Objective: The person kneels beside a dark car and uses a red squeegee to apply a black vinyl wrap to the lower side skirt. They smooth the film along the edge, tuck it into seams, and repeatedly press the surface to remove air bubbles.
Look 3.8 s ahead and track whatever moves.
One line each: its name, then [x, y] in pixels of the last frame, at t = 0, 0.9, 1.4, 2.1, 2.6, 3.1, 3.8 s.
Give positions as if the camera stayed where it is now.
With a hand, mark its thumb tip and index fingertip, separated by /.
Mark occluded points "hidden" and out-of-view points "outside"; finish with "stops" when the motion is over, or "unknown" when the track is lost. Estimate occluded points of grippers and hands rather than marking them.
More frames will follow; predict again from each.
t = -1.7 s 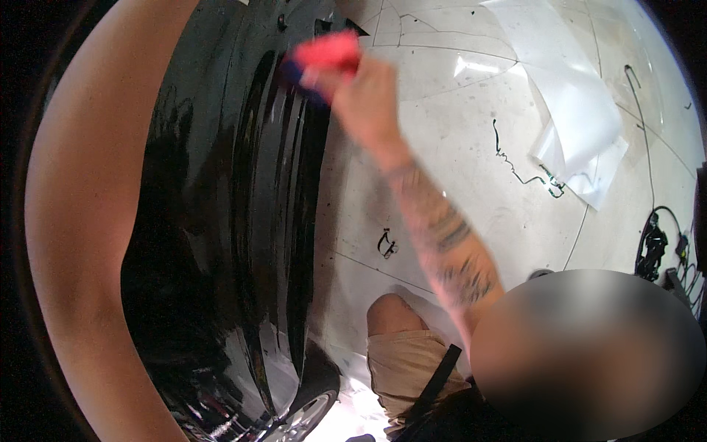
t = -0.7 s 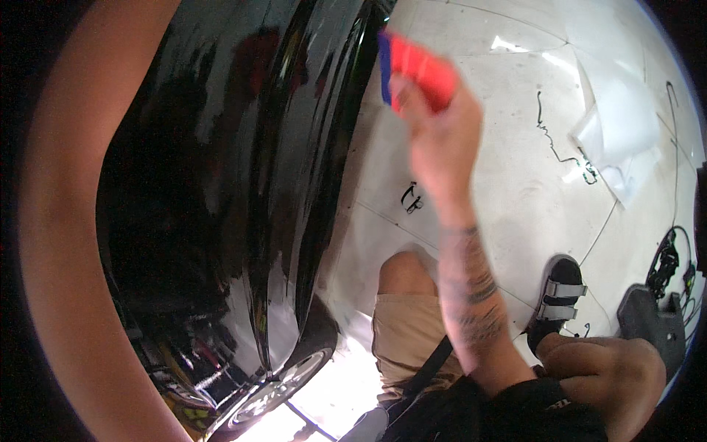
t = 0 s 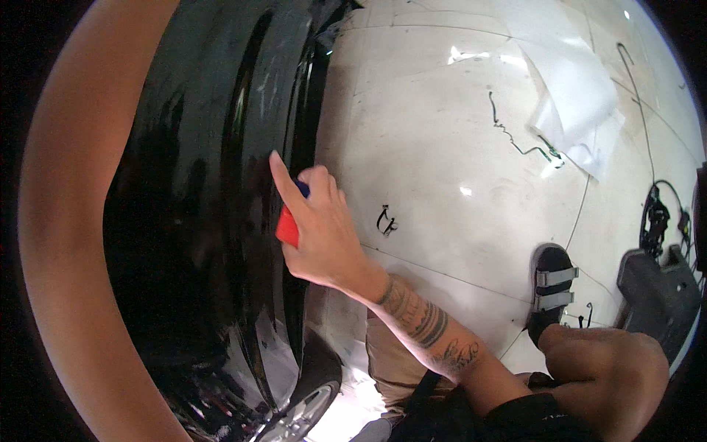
red squeegee with blue felt edge: [291, 219] [290, 65] [286, 100] [279, 90] [278, 84] [280, 84] [364, 3]
black vinyl wrap film: [260, 177] [258, 166] [236, 195] [221, 231] [230, 230] [228, 231] [232, 204]
right hand: [295, 236]/[282, 158] [305, 73]/[308, 19] [287, 119]/[293, 46] [283, 118]/[261, 64] [274, 107]/[267, 55] [277, 105]/[268, 57] [347, 23]/outside

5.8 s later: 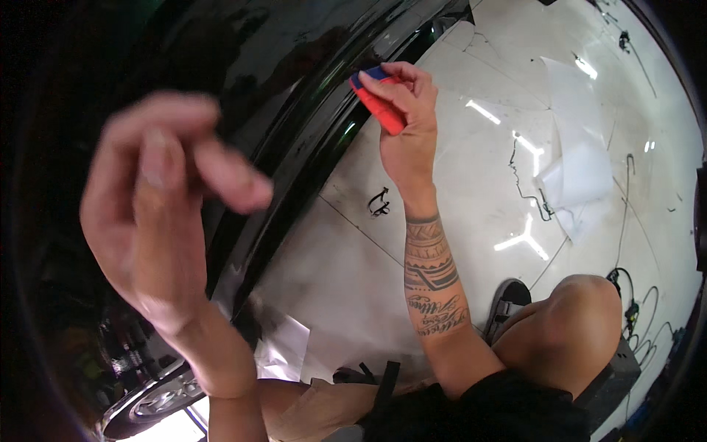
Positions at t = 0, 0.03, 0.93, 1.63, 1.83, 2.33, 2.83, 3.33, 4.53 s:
red squeegee with blue felt edge: [379, 102] [376, 106] [362, 167] [326, 130] [314, 97] outside hidden hidden [388, 238]
left hand: [159, 117]/[219, 80] [156, 189]/[210, 145] [287, 286]/[281, 280] [247, 220]/[235, 200] [251, 188]/[234, 163] [248, 181]/[241, 170] [246, 173]/[241, 167] [247, 185]/[240, 178] [230, 194]/[228, 190]
right hand: [370, 105]/[361, 76] [367, 112]/[358, 84] [348, 158]/[353, 141] [324, 128]/[294, 109] [308, 119]/[270, 109] outside [296, 123]/[269, 113] [274, 155]/[264, 150] [372, 254]/[362, 239]

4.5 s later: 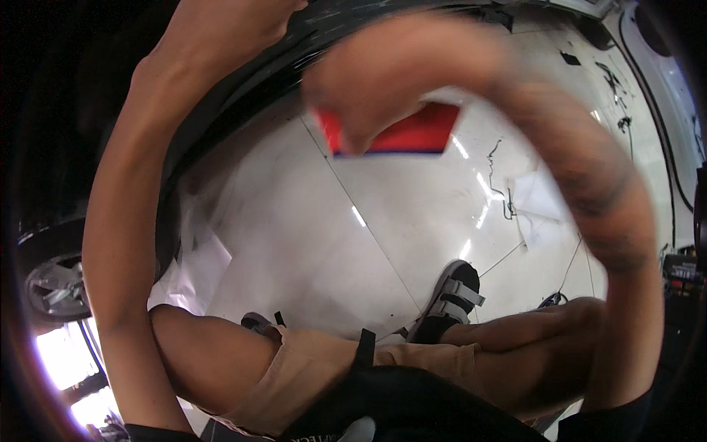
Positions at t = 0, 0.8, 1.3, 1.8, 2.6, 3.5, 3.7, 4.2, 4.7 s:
red squeegee with blue felt edge: [392, 130] [309, 60] [407, 21] outside [394, 59] [264, 71] [301, 51] [374, 21] [469, 28]
left hand: [280, 2]/outside [282, 2]/outside [266, 9]/[273, 7] [267, 12]/[270, 8] outside outside unknown
right hand: [372, 137]/[361, 127] [340, 41]/[334, 39] [434, 11]/[433, 11] outside [426, 48]/[421, 47] [287, 60]/[286, 67] [327, 43]/[326, 50] [398, 20]/[398, 24] [487, 23]/[491, 25]

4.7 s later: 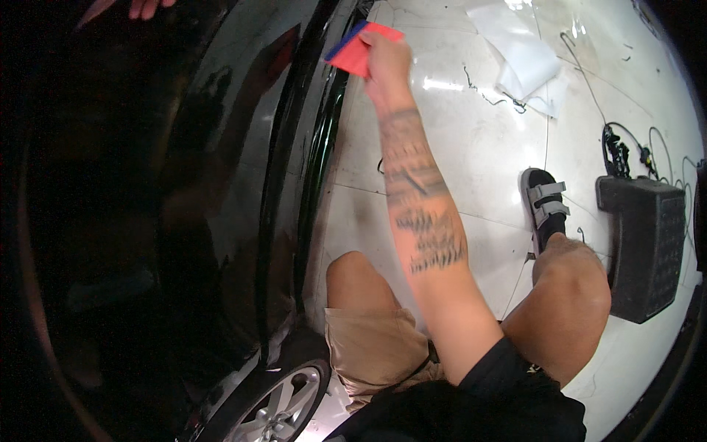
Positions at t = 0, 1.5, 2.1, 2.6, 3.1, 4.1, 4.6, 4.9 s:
red squeegee with blue felt edge: [358, 49] [326, 118] [352, 122] [321, 115] [309, 119] [329, 49] [336, 53] [342, 37]
black vinyl wrap film: [304, 138] [304, 53] [340, 61] stops
left hand: outside [281, 94]/[271, 87] [272, 99]/[270, 94] [302, 74]/[302, 71] [293, 72]/[290, 70] [288, 29]/[278, 37] [294, 19]/[282, 27] [299, 19]/[285, 26]
right hand: [362, 34]/[364, 33] [285, 69]/[290, 79] [358, 96]/[348, 102] [330, 93]/[326, 102] [320, 98]/[322, 105] [340, 27]/[342, 31] [332, 33]/[332, 35] [340, 14]/[338, 17]

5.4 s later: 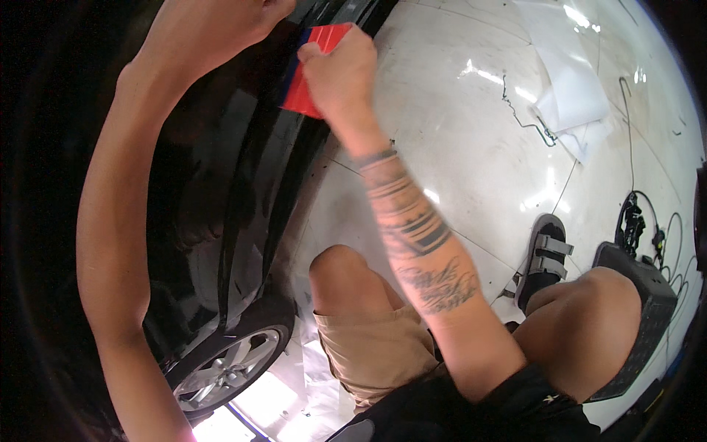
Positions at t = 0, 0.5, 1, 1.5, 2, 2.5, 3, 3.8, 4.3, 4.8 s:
red squeegee with blue felt edge: [312, 71] [279, 120] [285, 156] [258, 206] [292, 136] [402, 18] [389, 21] [366, 30] [370, 20] [339, 18]
black vinyl wrap film: [276, 127] [276, 127] [276, 127] [276, 127] [276, 127] [276, 127] [327, 52] [311, 6] outside outside
left hand: outside/[253, 3] outside outside outside outside/[246, 8] outside [312, 18]/[303, 3] [277, 57]/[277, 49] outside outside
right hand: [303, 46]/[325, 42] [275, 97]/[294, 89] [278, 131]/[290, 128] [252, 191]/[264, 185] [300, 114]/[307, 112] outside outside outside/[322, 1] outside outside/[338, 2]

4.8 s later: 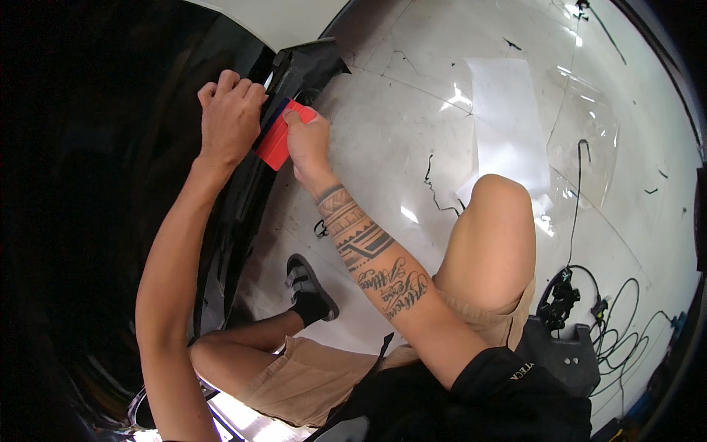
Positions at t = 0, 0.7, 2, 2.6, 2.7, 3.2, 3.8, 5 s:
red squeegee with blue felt edge: [282, 134] [300, 96] [269, 135] [282, 106] [284, 94] [279, 101] [260, 160] [238, 217]
left hand: [260, 98]/[258, 97] [260, 98]/[252, 86] [182, 123]/[194, 102] [93, 258]/[85, 239] [97, 264]/[89, 247] [98, 262]/[91, 246] [96, 254]/[94, 237] [126, 313]/[124, 308]
right hand: [286, 111]/[283, 116] [292, 79]/[299, 80] [258, 115]/[267, 119] [289, 82]/[289, 93] [291, 71]/[293, 82] [280, 75]/[284, 83] [253, 129]/[258, 135] [230, 192]/[233, 194]

